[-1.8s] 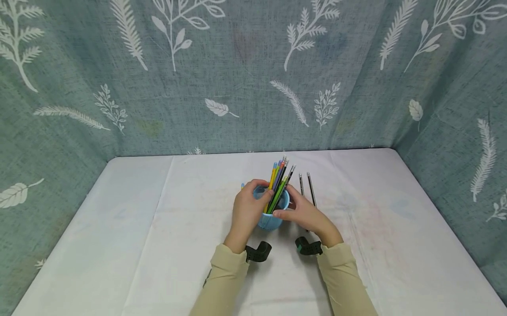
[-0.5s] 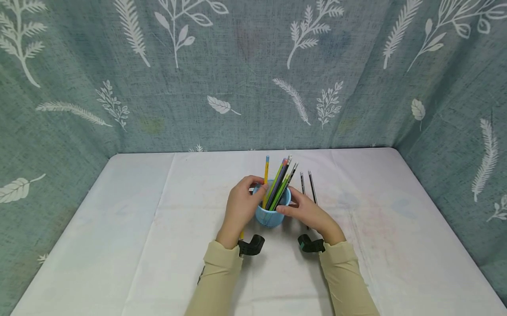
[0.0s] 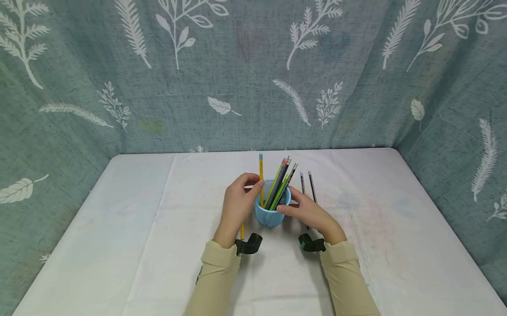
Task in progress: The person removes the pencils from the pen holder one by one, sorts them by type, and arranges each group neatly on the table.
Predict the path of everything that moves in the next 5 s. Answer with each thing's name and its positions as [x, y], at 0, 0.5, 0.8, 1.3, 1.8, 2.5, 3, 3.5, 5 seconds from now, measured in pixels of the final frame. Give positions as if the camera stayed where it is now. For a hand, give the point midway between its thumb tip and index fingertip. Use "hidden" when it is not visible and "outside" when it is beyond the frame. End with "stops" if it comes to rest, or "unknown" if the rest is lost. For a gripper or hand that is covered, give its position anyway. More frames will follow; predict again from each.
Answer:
yellow pencil with blue eraser: [261, 181] [246, 175] [239, 171] [228, 168] [231, 172] [235, 180] [238, 192] [238, 200] [240, 188]
left hand: [253, 179] [237, 170] [229, 167] [220, 166] [222, 168] [227, 175] [229, 185] [230, 191] [230, 185]

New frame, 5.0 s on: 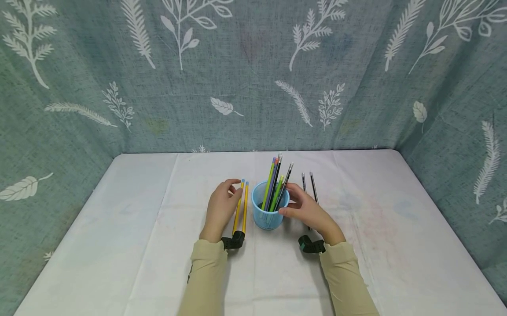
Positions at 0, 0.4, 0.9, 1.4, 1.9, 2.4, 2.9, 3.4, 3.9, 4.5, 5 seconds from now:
black and silver striped pencil: [284, 187] [284, 187] [284, 187] [284, 187] [284, 187] [284, 187] [285, 188] [290, 185] [297, 185] [299, 184] [326, 176]
left hand: [232, 185] [241, 181] [255, 186] [262, 192] stops
right hand: [270, 196] [270, 196] [270, 195] [270, 195] [269, 197] [270, 195] [272, 190] [276, 187] [288, 181] [294, 178] [321, 175]

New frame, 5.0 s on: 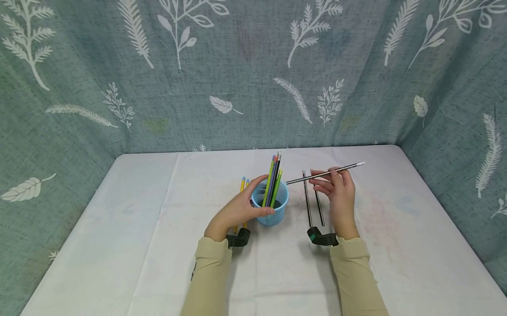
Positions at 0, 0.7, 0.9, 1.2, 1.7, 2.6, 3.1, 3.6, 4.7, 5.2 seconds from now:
black and silver striped pencil: [326, 173] [327, 184] [329, 187] [328, 193] [328, 198] [325, 195] stops
left hand: [261, 192] [261, 192] [261, 192] [262, 192] [261, 191] [261, 191] [262, 191] [261, 191] [260, 187] [260, 178]
right hand: [321, 172] [319, 171] [318, 173] [319, 183] [317, 188] [309, 182] [301, 179] [286, 183] [270, 189] [269, 190]

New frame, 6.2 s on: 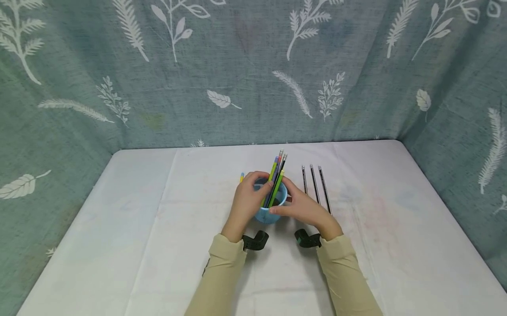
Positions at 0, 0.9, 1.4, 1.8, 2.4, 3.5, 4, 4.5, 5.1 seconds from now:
lime green pencil with blue eraser: [270, 178] [262, 178] [247, 169] [231, 166] [232, 177] [235, 191] [236, 197] [238, 200] [237, 187]
left hand: [262, 179] [256, 175] [241, 165] [222, 157] [225, 169] [227, 179] [228, 184] [232, 189] [233, 186]

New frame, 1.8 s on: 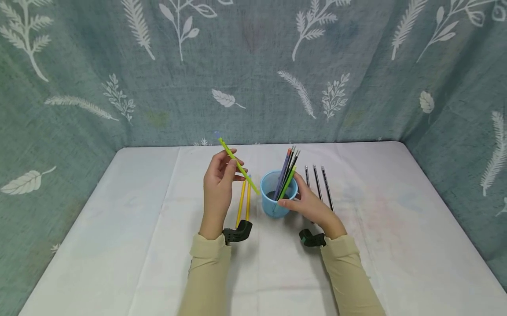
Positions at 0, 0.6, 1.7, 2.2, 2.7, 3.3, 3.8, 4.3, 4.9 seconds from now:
lime green pencil with blue eraser: [239, 165] [238, 176] [240, 190] [241, 196] [244, 199] [244, 184] stops
left hand: [229, 156] [230, 168] [231, 178] [232, 183] [235, 188] [237, 185] [239, 178] [248, 174] [257, 168]

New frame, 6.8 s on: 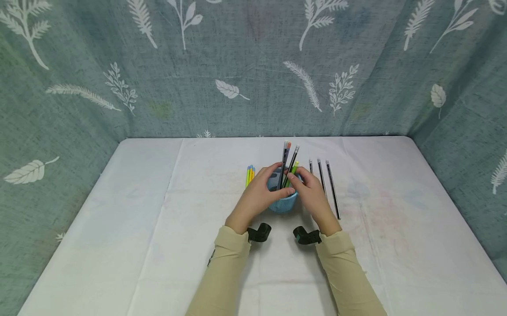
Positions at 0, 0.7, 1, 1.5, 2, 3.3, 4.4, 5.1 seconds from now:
black and silver striped pencil: [290, 169] [300, 168] [313, 165] [344, 159] [348, 168] [344, 188] stops
right hand: [277, 173] [287, 168] [301, 162] [332, 157] [336, 161] [331, 181] [320, 168] [289, 173]

